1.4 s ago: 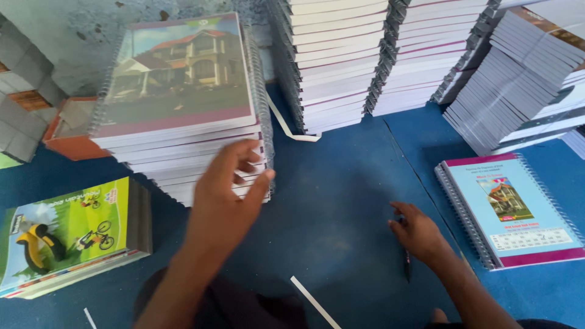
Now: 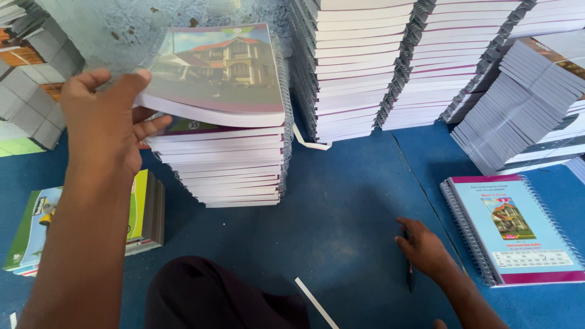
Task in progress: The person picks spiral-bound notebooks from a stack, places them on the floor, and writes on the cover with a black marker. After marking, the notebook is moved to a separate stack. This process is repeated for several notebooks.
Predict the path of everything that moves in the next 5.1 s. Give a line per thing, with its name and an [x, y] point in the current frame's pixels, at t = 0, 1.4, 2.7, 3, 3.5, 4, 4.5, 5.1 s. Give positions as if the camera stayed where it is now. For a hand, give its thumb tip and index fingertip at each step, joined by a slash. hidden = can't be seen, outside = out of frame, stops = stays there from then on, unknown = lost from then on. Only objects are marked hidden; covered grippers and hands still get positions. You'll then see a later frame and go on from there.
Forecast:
spiral notebook with house cover and light blue back: [212, 71] [202, 110] [258, 180] [306, 195] [376, 219] [375, 231] [386, 225] [389, 198]
left hand: [140, 78]/[107, 73] [140, 163]/[149, 153] [215, 198]/[212, 174] [275, 210]/[270, 180] [349, 223]/[343, 203] [341, 228]/[335, 221] [345, 231]/[337, 228] [341, 216]/[340, 221]
right hand: [398, 241]/[399, 222] [267, 123]/[257, 140] [327, 191]/[315, 173] [369, 215]/[353, 193] [420, 229]/[404, 209] [407, 235]/[402, 219] [410, 231]/[408, 221] [414, 230]/[413, 208]

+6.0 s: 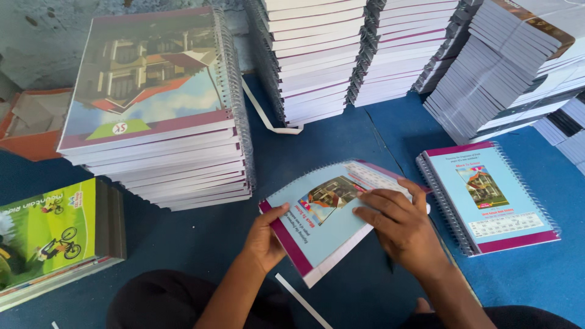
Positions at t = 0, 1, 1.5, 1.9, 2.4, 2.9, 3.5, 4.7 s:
black marker: [390, 260] [390, 260] [390, 260] [390, 260] [390, 260] [387, 239] [394, 199] [330, 185]
left hand: [285, 202]/[294, 204] [297, 220]/[299, 218] [279, 222]/[282, 222] [290, 241]/[287, 237] [287, 248]/[278, 236] [283, 250]/[275, 238] [306, 251]/[294, 222] [301, 250]/[291, 224]
right hand: [371, 220]/[358, 210] [375, 209]/[396, 195] [361, 219]/[382, 198] [357, 218]/[381, 196] [391, 213]/[399, 215] [386, 243]/[398, 255] [390, 198]/[392, 201] [335, 189]/[333, 183]

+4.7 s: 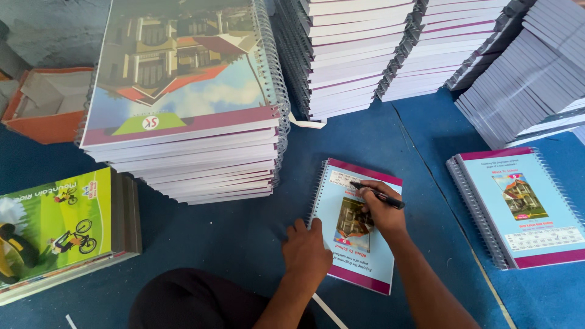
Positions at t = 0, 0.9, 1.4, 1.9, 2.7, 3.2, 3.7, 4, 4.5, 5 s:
spiral notebook with house cover and light blue back: [355, 224] [355, 224] [355, 224] [355, 224] [355, 224] [357, 226] [363, 227] [364, 227] [377, 222] [460, 195]
black marker: [378, 196] [377, 194] [385, 191] [427, 206] [425, 233] stops
left hand: [325, 254]/[316, 226] [324, 254]/[315, 227] [323, 255]/[314, 228] [329, 246]/[315, 221] [318, 233]/[301, 215] [327, 229]/[315, 224] [330, 231]/[325, 225] [328, 231]/[328, 227] [335, 225]/[334, 223] [420, 207]/[414, 203]
right hand: [364, 191]/[360, 185] [364, 189]/[361, 183] [372, 186]/[368, 180] [412, 203]/[423, 221] [418, 229]/[434, 245] [392, 233]/[399, 239] [389, 233]/[401, 237] [400, 228]/[399, 237] [417, 218]/[411, 217] [506, 193]/[505, 184]

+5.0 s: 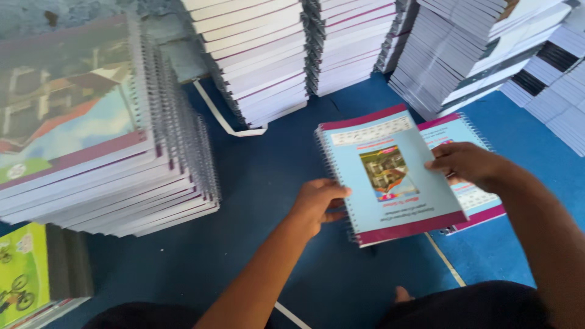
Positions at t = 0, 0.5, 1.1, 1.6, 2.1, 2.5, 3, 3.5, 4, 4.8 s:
spiral notebook with house cover and light blue back: [387, 174] [462, 162] [469, 165] [465, 167] [463, 169] [461, 169] [460, 171] [458, 166] stops
left hand: [349, 192]/[346, 189] [430, 183]/[426, 179] [441, 186]/[433, 182] [441, 189]/[430, 187] [433, 189]/[425, 187] [434, 190]/[422, 189] [433, 190]/[417, 188] [397, 185]/[392, 186] [295, 215]/[301, 221] [228, 202]/[232, 207]
right hand: [428, 163]/[431, 155] [501, 151]/[499, 148] [506, 158]/[503, 151] [498, 159]/[496, 152] [492, 161]/[495, 154] [488, 162]/[494, 153] [489, 166]/[494, 159] [455, 144]/[462, 135] [344, 199]/[346, 189] [314, 191]/[319, 178]

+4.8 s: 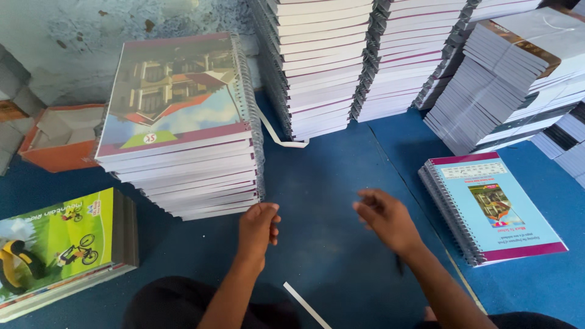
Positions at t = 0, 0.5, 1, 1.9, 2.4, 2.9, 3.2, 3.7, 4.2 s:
spiral notebook with house cover and light blue back: [174, 91] [174, 91] [183, 95] [234, 110] [260, 121] [346, 162] [354, 211] [350, 232] [350, 230]
left hand: [277, 206]/[279, 212] [276, 209]/[279, 213] [273, 206]/[277, 211] [269, 208]/[274, 211] [270, 205]/[276, 207] [269, 186]/[296, 189] [302, 196]/[316, 194] [316, 216]/[317, 208] [315, 215]/[317, 208]
right hand: [357, 206]/[360, 195] [262, 98]/[267, 109] [221, 98]/[233, 109] [260, 105]/[260, 117] [291, 121]/[289, 121] [387, 177]/[378, 165] [394, 222]/[391, 205] [386, 229]/[376, 224] [378, 221]/[376, 218]

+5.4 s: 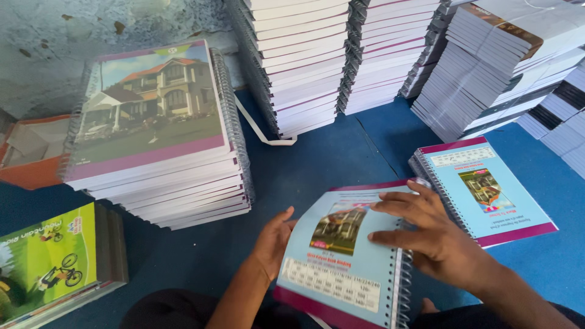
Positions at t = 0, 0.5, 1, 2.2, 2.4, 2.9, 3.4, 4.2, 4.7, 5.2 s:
spiral notebook with house cover and light blue back: [347, 245] [339, 238] [325, 220] [327, 217] stops
black marker: [385, 229] [385, 229] [385, 229] [385, 229] [385, 229] [385, 229] [385, 229] [403, 213] [379, 231] [365, 241]
left hand: [290, 209]/[317, 222] [301, 219]/[306, 203] [300, 208]/[294, 193] [303, 211]/[299, 198] [304, 212]/[293, 197] [301, 215]/[289, 201] [301, 238]/[284, 230] stops
right hand: [401, 253]/[371, 241] [391, 234]/[414, 187] [363, 227]/[364, 222] [361, 232]/[374, 214] [383, 220]/[381, 208] [383, 220]/[383, 206] [394, 228]/[406, 239] [392, 219]/[397, 220] [367, 229]/[358, 225] [349, 245]/[348, 242]

